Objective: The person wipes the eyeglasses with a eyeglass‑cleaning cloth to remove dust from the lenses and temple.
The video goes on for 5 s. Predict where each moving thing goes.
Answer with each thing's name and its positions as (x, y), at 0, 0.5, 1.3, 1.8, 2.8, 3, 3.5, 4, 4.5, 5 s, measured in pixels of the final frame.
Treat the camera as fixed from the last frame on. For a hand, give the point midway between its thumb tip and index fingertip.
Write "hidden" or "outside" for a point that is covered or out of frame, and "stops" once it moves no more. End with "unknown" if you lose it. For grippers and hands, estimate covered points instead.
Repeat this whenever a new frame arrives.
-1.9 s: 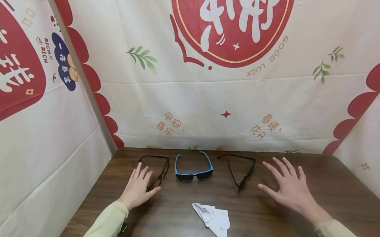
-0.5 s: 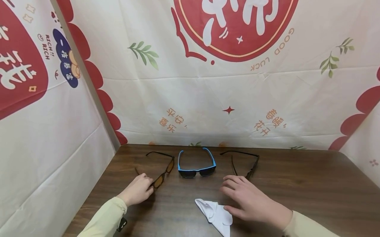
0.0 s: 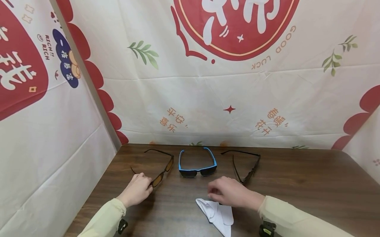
dark-framed sunglasses with amber lenses: (164, 172) (164, 172) (170, 167) (187, 160) (215, 153) (215, 153) (218, 155) (219, 157) (221, 155) (223, 158)
white cleaning cloth: (218, 215) (219, 215) (218, 215) (215, 206) (218, 171) (221, 170) (215, 176) (224, 171) (222, 183) (228, 176)
left hand: (156, 189) (157, 190) (162, 184) (179, 179) (209, 179) (211, 179) (214, 180) (216, 183) (217, 179) (216, 180)
right hand: (215, 196) (211, 204) (212, 207) (213, 195) (222, 161) (221, 162) (216, 176) (225, 164) (222, 174) (228, 164)

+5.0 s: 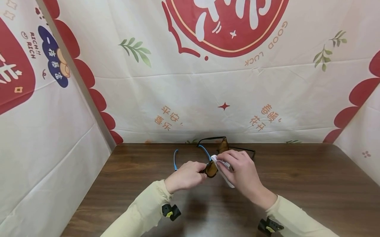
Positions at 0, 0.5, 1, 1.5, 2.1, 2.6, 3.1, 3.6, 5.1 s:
dark-framed sunglasses with amber lenses: (218, 155) (219, 153) (223, 156) (223, 156) (224, 159) (224, 159) (227, 163) (229, 168) (227, 167)
white cleaning cloth: (223, 172) (219, 180) (227, 177) (224, 186) (225, 184) (228, 185) (237, 175) (245, 167) (235, 173)
left hand: (211, 177) (210, 173) (215, 175) (214, 174) (216, 179) (216, 179) (215, 181) (217, 185) (216, 186)
right hand: (223, 161) (217, 172) (227, 165) (224, 176) (226, 172) (230, 173) (247, 163) (253, 155) (239, 162)

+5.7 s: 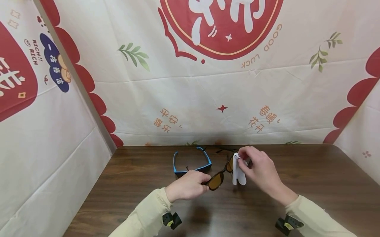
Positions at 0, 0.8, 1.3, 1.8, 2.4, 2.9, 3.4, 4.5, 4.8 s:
dark-framed sunglasses with amber lenses: (224, 170) (222, 166) (222, 168) (221, 170) (222, 167) (221, 156) (222, 148) (215, 148) (213, 156)
white cleaning cloth: (239, 170) (233, 172) (234, 171) (237, 172) (232, 172) (236, 177) (234, 183) (219, 188) (217, 187)
left hand: (213, 189) (211, 184) (211, 188) (210, 190) (211, 186) (210, 179) (210, 164) (206, 158) (206, 165)
right hand: (245, 158) (239, 161) (236, 159) (241, 163) (238, 163) (244, 167) (242, 172) (230, 177) (228, 176)

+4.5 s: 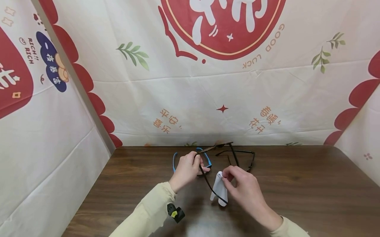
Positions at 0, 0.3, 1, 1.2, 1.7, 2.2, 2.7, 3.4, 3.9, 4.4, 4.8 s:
dark-framed sunglasses with amber lenses: (215, 149) (213, 157) (211, 160) (214, 163) (219, 170) (221, 173) (221, 169) (220, 166) (222, 164) (225, 163) (226, 164)
left hand: (206, 159) (206, 166) (207, 177) (211, 181) (218, 190) (218, 192) (216, 186) (221, 183) (220, 183) (224, 180) (222, 184)
right hand: (230, 178) (228, 177) (227, 173) (225, 170) (224, 171) (220, 174) (221, 181) (216, 174) (223, 169) (221, 175) (227, 169)

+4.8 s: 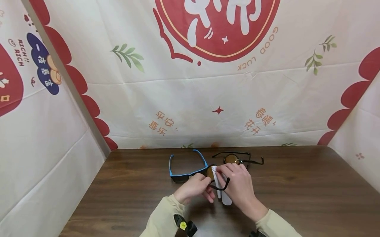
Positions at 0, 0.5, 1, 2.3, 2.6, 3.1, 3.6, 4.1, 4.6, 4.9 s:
dark-framed sunglasses with amber lenses: (222, 166) (223, 167) (223, 169) (225, 169) (226, 170) (225, 170) (218, 174) (221, 177) (225, 181) (225, 181)
white cleaning cloth: (221, 188) (221, 194) (222, 189) (223, 195) (223, 190) (224, 196) (229, 193) (232, 182) (237, 186) (234, 192)
left hand: (219, 186) (221, 185) (221, 189) (221, 188) (222, 191) (221, 190) (214, 189) (217, 193) (221, 200) (222, 199)
right hand: (223, 171) (219, 179) (223, 173) (224, 179) (225, 175) (224, 182) (231, 179) (236, 167) (241, 167) (238, 176)

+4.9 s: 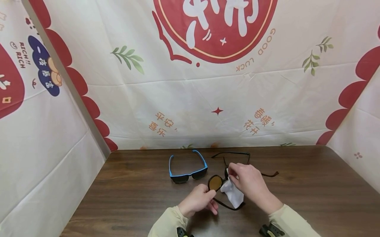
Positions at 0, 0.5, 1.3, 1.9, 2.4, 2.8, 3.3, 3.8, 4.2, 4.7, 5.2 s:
dark-framed sunglasses with amber lenses: (224, 180) (225, 180) (225, 178) (223, 176) (225, 174) stops
white cleaning cloth: (233, 192) (240, 187) (239, 190) (235, 186) (240, 182) (235, 183) (239, 179) (238, 187) (244, 182) (237, 186) (243, 181)
left hand: (221, 199) (221, 199) (222, 196) (220, 195) (221, 194) stops
right hand: (237, 175) (244, 169) (241, 171) (236, 168) (244, 162) (238, 165) (245, 160) (240, 168) (249, 162) (239, 168) (247, 162)

